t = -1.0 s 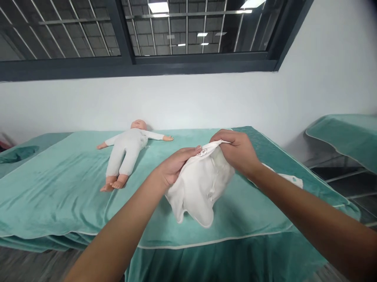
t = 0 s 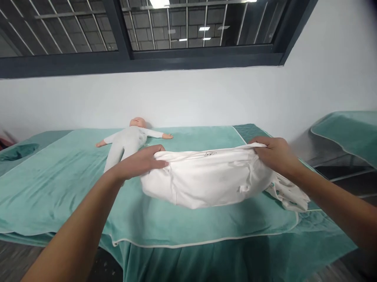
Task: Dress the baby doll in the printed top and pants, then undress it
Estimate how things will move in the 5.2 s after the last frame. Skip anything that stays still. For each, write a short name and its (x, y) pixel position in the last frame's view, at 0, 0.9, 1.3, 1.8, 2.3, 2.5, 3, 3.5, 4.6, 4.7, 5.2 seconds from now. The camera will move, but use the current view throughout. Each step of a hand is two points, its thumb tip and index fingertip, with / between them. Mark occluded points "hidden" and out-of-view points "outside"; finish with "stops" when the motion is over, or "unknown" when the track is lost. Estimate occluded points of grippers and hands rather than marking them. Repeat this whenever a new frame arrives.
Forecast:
white printed baby top: (206, 177) (197, 173) (195, 163) (193, 156) stops
left hand: (169, 163)/(164, 163) (186, 156)/(183, 150) (185, 147)/(182, 140) (185, 142)/(180, 135) (184, 144)/(180, 140) (186, 147)/(180, 143) (182, 160)/(182, 156) (177, 167)/(175, 177) (171, 161)/(171, 171) stops
right hand: (259, 150)/(248, 150) (205, 158)/(209, 150) (204, 148)/(206, 138) (201, 141)/(205, 132) (202, 142)/(204, 136) (201, 145)/(197, 141) (203, 159)/(205, 158) (206, 166)/(212, 173) (239, 145)/(240, 139) (233, 146)/(232, 141) (226, 145)/(224, 141)

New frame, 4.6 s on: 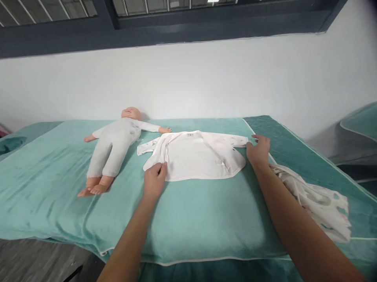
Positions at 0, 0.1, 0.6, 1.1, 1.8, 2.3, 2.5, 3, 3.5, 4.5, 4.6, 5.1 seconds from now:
white printed baby top: (193, 157) (193, 157) (193, 156) (193, 156) (182, 158) (185, 158) (187, 157) (195, 163) (195, 163) (195, 163) (195, 163) (192, 161)
baby doll: (118, 136) (118, 136) (118, 136) (118, 136) (118, 136) (118, 136) (118, 136) (118, 136) (129, 138) (195, 150) (195, 151) (198, 151)
left hand: (165, 164)/(165, 176) (166, 164)/(165, 176) (166, 164)/(165, 176) (164, 164)/(164, 176) (154, 154)/(156, 150) (150, 154)/(153, 151) (150, 156)/(153, 151) (106, 146)/(99, 140) (116, 133)/(124, 140) (174, 145)/(179, 149) (172, 145)/(178, 149) (167, 148)/(167, 147)
right hand: (250, 143)/(252, 135) (242, 144)/(242, 138) (234, 143)/(232, 138) (233, 145)/(234, 143) (177, 148)/(183, 140) (190, 145)/(198, 137) (194, 148)/(202, 141) (139, 127)/(146, 123) (129, 116)/(142, 113) (181, 120)/(184, 118) (173, 127)/(175, 123) (161, 140)/(162, 137)

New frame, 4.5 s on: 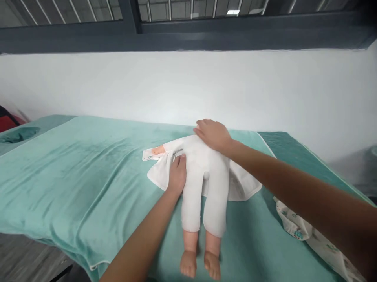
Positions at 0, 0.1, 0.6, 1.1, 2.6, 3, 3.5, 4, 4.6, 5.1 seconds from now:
white printed baby top: (203, 174) (203, 174) (199, 172) (200, 172) (204, 174) (206, 172) (206, 168) (208, 167) (214, 166) (212, 167)
baby doll: (206, 163) (206, 163) (208, 164) (210, 163) (209, 160) (208, 159) (199, 162) (197, 162) (195, 162) (192, 162)
left hand: (184, 155)/(189, 159) (183, 155)/(188, 159) (176, 156)/(176, 155) (162, 151)/(163, 153) (164, 150)/(165, 150) (171, 150)/(171, 150) (182, 135)/(182, 137) (203, 136)/(204, 136) (219, 136)/(220, 134) (229, 145)/(235, 140)
right hand: (195, 129)/(197, 127) (185, 135)/(188, 131) (171, 147)/(172, 143) (169, 149)/(177, 148) (235, 150)/(234, 149) (230, 146)/(230, 140) (217, 151)/(219, 140) (216, 152)/(218, 141) (214, 152)/(215, 147) (225, 153)/(222, 152)

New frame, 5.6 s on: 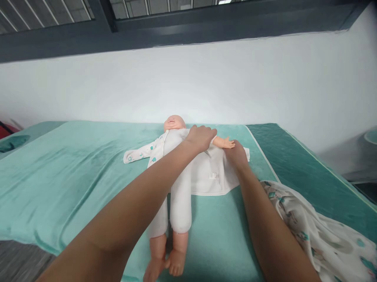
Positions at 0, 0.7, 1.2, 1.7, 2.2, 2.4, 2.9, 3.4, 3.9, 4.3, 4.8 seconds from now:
white printed baby top: (194, 164) (193, 162) (181, 159) (174, 157) (172, 158) (175, 160) (172, 161) (174, 161) (175, 160) (175, 160) (179, 155)
left hand: (204, 141)/(210, 139) (205, 146)/(205, 138) (188, 134)/(198, 133) (163, 143)/(165, 140) (148, 193)/(149, 182) (151, 194)/(155, 191) (145, 179)/(151, 174) (154, 149)/(162, 152) (155, 149)/(159, 156) (158, 150)/(166, 151) (165, 142)/(172, 138)

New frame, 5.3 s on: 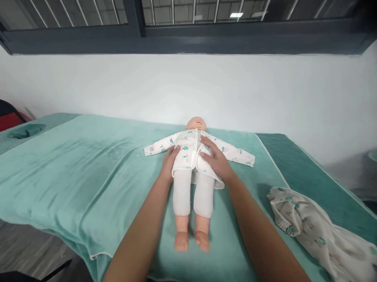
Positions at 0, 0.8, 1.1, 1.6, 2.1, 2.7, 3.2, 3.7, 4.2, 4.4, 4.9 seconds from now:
white printed baby pants: (319, 230) (319, 230) (319, 230) (319, 230) (317, 225) (227, 216) (196, 205) (189, 225) (203, 213) (196, 203) (198, 197)
left hand: (181, 149)/(179, 144) (159, 158)/(161, 164) (157, 164)/(149, 161) (168, 164)/(171, 161) (168, 177)/(172, 171) (227, 267)/(217, 206) unknown
right hand: (200, 154)/(199, 142) (229, 164)/(228, 165) (228, 164)/(232, 160) (238, 180)/(242, 171) (288, 227)/(285, 216) (249, 219)/(253, 201) unknown

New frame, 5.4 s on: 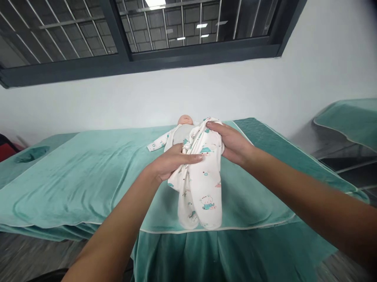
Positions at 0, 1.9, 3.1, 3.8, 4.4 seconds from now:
white printed baby pants: (200, 172) (196, 203) (192, 167) (190, 159) (183, 157)
left hand: (204, 157)/(206, 149) (207, 181)/(207, 184) (194, 145)/(194, 147) (185, 142)/(185, 146) (175, 144)/(175, 149)
right hand: (205, 123)/(201, 128) (207, 183)/(203, 179) (206, 148)/(205, 149) (202, 142)/(203, 143) (177, 150)/(182, 151)

